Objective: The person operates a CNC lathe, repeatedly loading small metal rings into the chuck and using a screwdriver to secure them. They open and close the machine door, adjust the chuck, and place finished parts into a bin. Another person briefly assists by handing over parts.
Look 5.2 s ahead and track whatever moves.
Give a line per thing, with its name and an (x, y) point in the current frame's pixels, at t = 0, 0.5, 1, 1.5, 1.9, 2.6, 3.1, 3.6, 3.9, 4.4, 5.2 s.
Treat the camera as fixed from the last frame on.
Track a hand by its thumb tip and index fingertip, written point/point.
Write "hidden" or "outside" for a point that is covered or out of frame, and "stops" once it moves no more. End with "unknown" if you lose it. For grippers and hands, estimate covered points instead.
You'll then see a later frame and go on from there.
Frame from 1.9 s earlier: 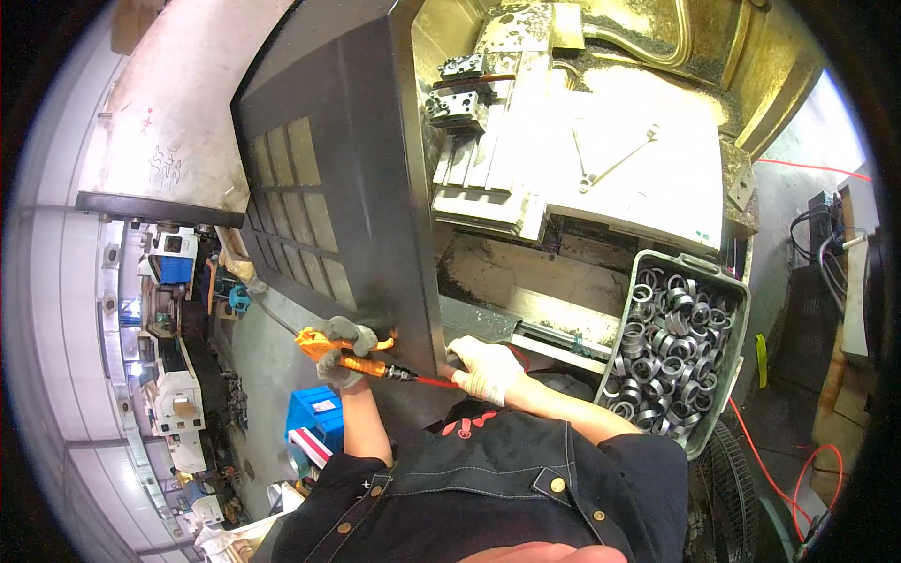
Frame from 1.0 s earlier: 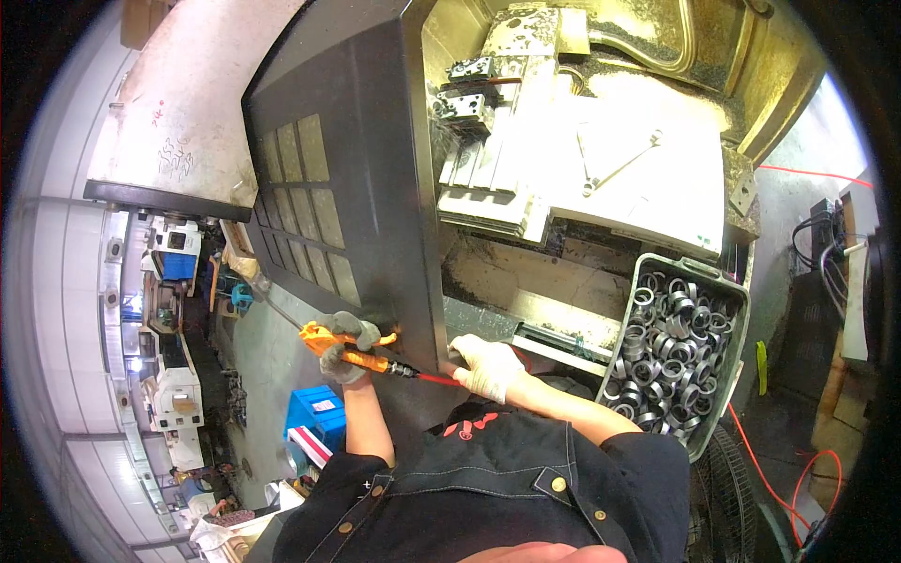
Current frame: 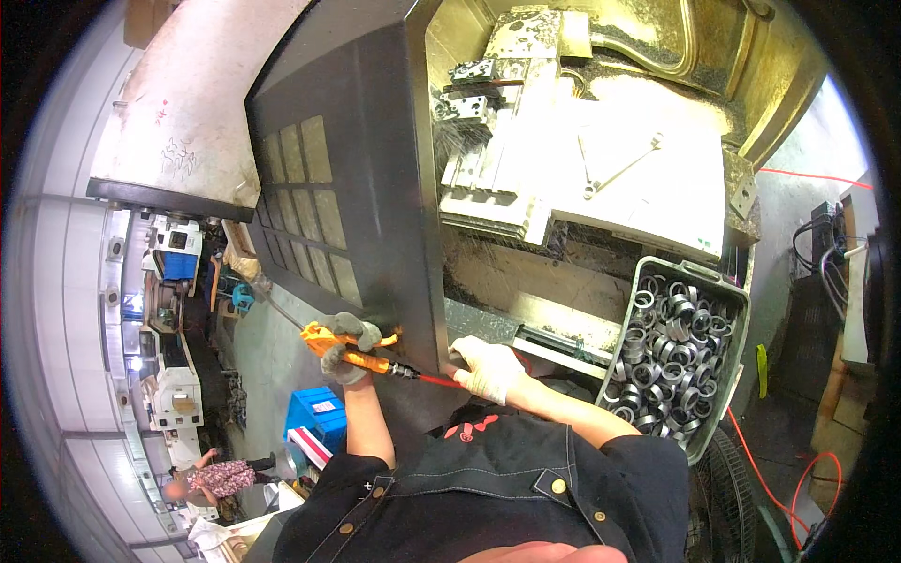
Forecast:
orange air blow gun: (327, 341) (325, 343) (324, 343) (315, 353) (314, 431) (330, 479) (336, 502) (338, 523) (354, 539) (375, 549) (392, 550)
small metal ring: hidden hidden hidden hidden hidden hidden (390, 379) (333, 419) (339, 442) (341, 472) hidden
left hand: (340, 353)/(333, 328) (338, 357)/(333, 327) (337, 355)/(331, 330) (329, 359)/(338, 334) (320, 434)/(321, 414) (332, 479)/(331, 470) (335, 496)/(331, 493) (336, 514)/(331, 516) (352, 531)/(346, 538) (374, 544)/(367, 550) (386, 546)/(384, 550)
right hand: (452, 373)/(457, 350) (453, 373)/(455, 352) (452, 372)/(455, 351) (459, 371)/(460, 358) (437, 362)/(449, 350) (437, 335)/(460, 312) (378, 366)/(378, 371) (324, 419)/(331, 422) (331, 445)/(339, 445) (332, 473)/(343, 473) (301, 505)/(308, 509)

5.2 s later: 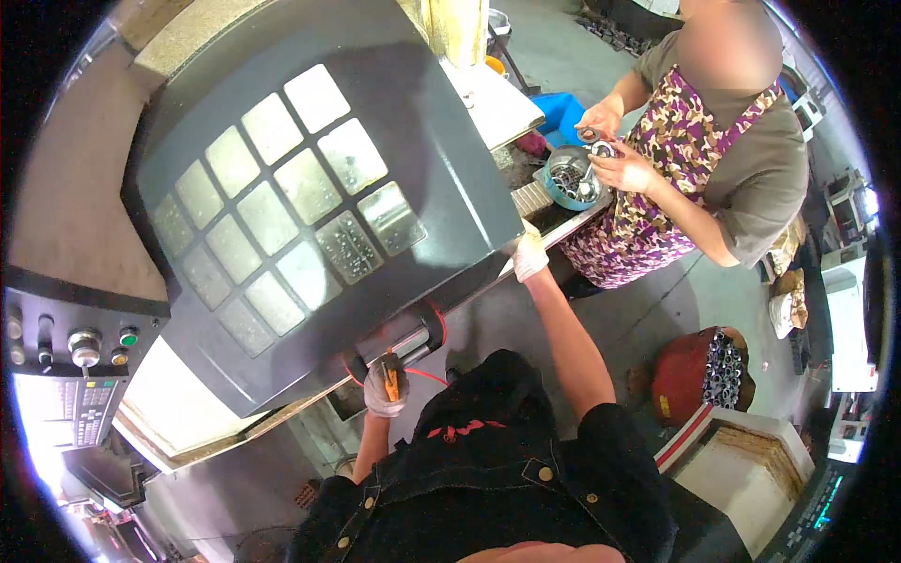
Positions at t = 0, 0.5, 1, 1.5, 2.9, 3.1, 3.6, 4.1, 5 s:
orange air blow gun: (391, 381) (351, 422) (381, 457) (418, 399) (295, 260) (294, 245) (294, 246) (302, 241) (308, 272)
dark sliding lathe door with grid window: (310, 232) (277, 256) (236, 319) (226, 348) (208, 342) stops
small metal ring: hidden hidden (421, 281) (363, 307) (294, 197) (300, 195) (294, 193) hidden hidden
left hand: (400, 372)/(392, 358) (353, 413)/(335, 402) (388, 442)/(371, 442) (427, 389)/(411, 378) (306, 262)/(298, 266) (305, 251)/(295, 255) (302, 253)/(295, 258) (305, 249)/(298, 253) (320, 274)/(311, 277)
right hand: (515, 217)/(502, 214) (442, 268)/(427, 280) (392, 314)/(379, 312) (371, 313)/(367, 321) (292, 194)/(294, 202) (297, 198)/(300, 209) (296, 195)/(294, 200) (286, 197)/(290, 189) (287, 200)/(283, 192)

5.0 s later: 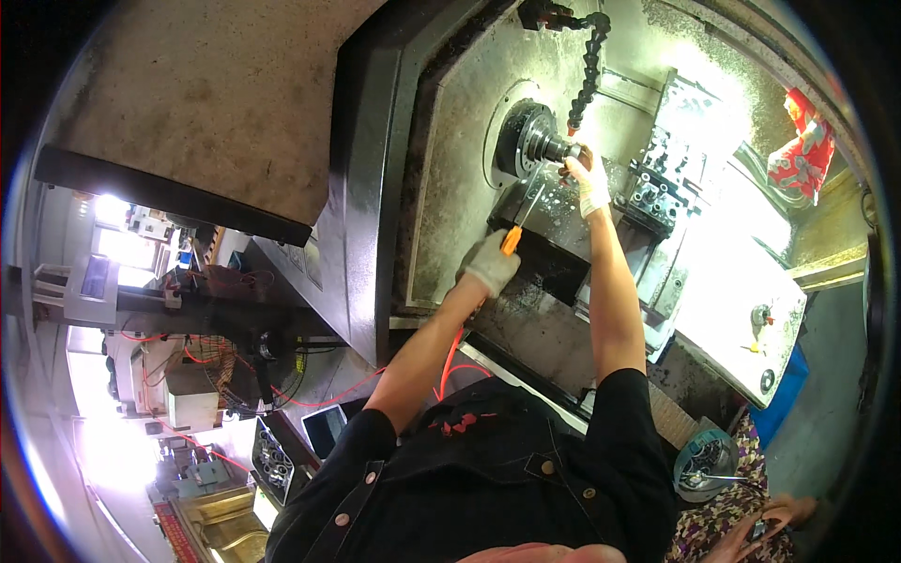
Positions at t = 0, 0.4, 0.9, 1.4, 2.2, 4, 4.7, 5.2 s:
orange air blow gun: (511, 241) (525, 216) (518, 236) (517, 256) (280, 324) (292, 248) (390, 425) (473, 471)
dark sliding lathe door with grid window: (341, 253) (341, 253) (341, 253) (341, 253) (341, 253) (349, 238) (444, 262) (515, 260)
small metal ring: hidden (578, 159) (576, 150) (572, 149) (548, 149) (516, 220) hidden hidden
small metal ring: (574, 152) (580, 188) hidden hidden hidden hidden hidden (735, 457)
left hand: (515, 257)/(509, 245) (523, 233)/(518, 220) (518, 250)/(512, 236) (517, 268)/(513, 256) (288, 311)/(281, 297) (302, 249)/(297, 233) (427, 443)/(430, 380) (501, 467)/(499, 449)
right hand: (569, 160)/(576, 143) (585, 165)/(585, 149) (561, 165)/(577, 143) (556, 160)/(570, 147) (570, 138)/(566, 140) (414, 360)/(425, 334) (504, 439)/(502, 408) (742, 445)/(748, 434)

